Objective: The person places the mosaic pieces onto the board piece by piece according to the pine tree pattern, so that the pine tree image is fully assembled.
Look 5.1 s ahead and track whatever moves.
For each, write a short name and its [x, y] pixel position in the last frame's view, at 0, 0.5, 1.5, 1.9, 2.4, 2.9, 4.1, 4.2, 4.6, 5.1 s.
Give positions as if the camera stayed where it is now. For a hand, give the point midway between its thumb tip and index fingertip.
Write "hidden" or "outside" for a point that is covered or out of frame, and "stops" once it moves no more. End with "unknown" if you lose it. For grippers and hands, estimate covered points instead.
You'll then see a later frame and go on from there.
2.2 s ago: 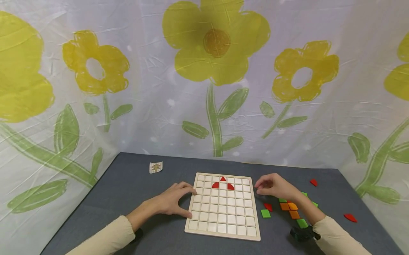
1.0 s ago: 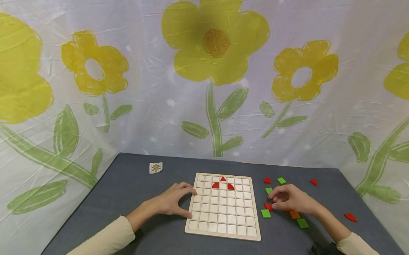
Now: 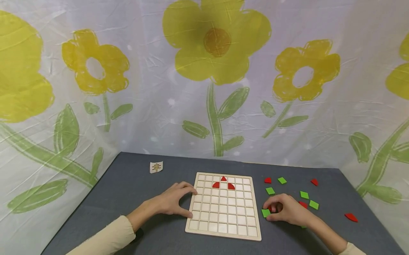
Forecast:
green square mosaic tile: [266, 212] [267, 213] [264, 204] [256, 200] [248, 193] [240, 187] [225, 184] stops
right hand: [259, 212] [260, 212] [258, 203] [250, 197] [241, 190] [234, 184] [220, 180] stops

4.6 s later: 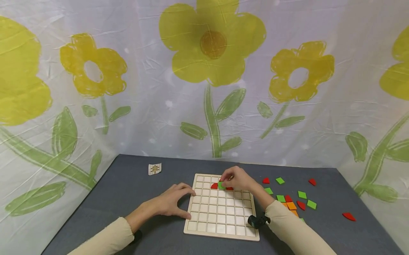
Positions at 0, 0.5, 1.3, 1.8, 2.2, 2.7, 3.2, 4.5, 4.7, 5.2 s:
right hand: [217, 182] [217, 183] [228, 183] [245, 186] [255, 188] [264, 189] [272, 189] [279, 202] [278, 203] [277, 205]

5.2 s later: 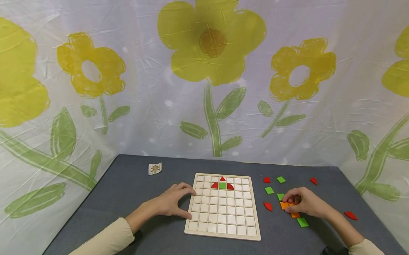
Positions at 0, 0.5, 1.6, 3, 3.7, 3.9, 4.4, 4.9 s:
orange square mosaic tile: [284, 205] [286, 206] [277, 196] [238, 189] [223, 192] stops
right hand: [278, 205] [279, 205] [268, 196] [232, 186] [218, 189] stops

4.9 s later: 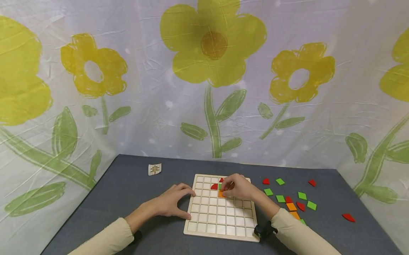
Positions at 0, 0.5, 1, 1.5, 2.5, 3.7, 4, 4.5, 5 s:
green square mosaic tile: [280, 199] [280, 199] [280, 199] [280, 199] [280, 199] [279, 199] [278, 199] [273, 198] [265, 196]
right hand: [217, 192] [227, 188] [243, 188] [260, 189] [273, 197] [272, 199] [271, 198] [267, 196] [260, 193]

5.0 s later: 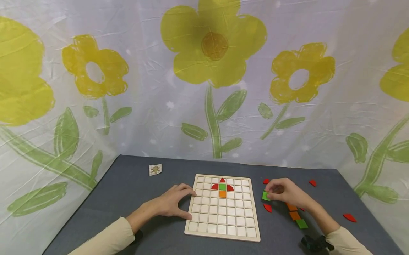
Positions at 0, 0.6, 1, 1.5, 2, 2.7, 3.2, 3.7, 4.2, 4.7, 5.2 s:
green square mosaic tile: [266, 196] [254, 195] [246, 195] [237, 195] [230, 193] [223, 190] [219, 191] [216, 192] stops
right hand: [260, 193] [248, 191] [240, 192] [231, 191] [224, 189] [218, 187] [214, 188] [211, 188] stops

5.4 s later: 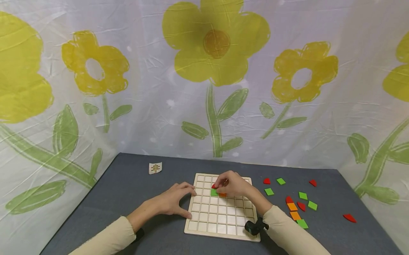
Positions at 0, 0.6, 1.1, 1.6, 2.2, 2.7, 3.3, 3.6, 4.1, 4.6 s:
right hand: [212, 188] [230, 186] [248, 187] [259, 190] [264, 190] [264, 190] [262, 192] [262, 191] stops

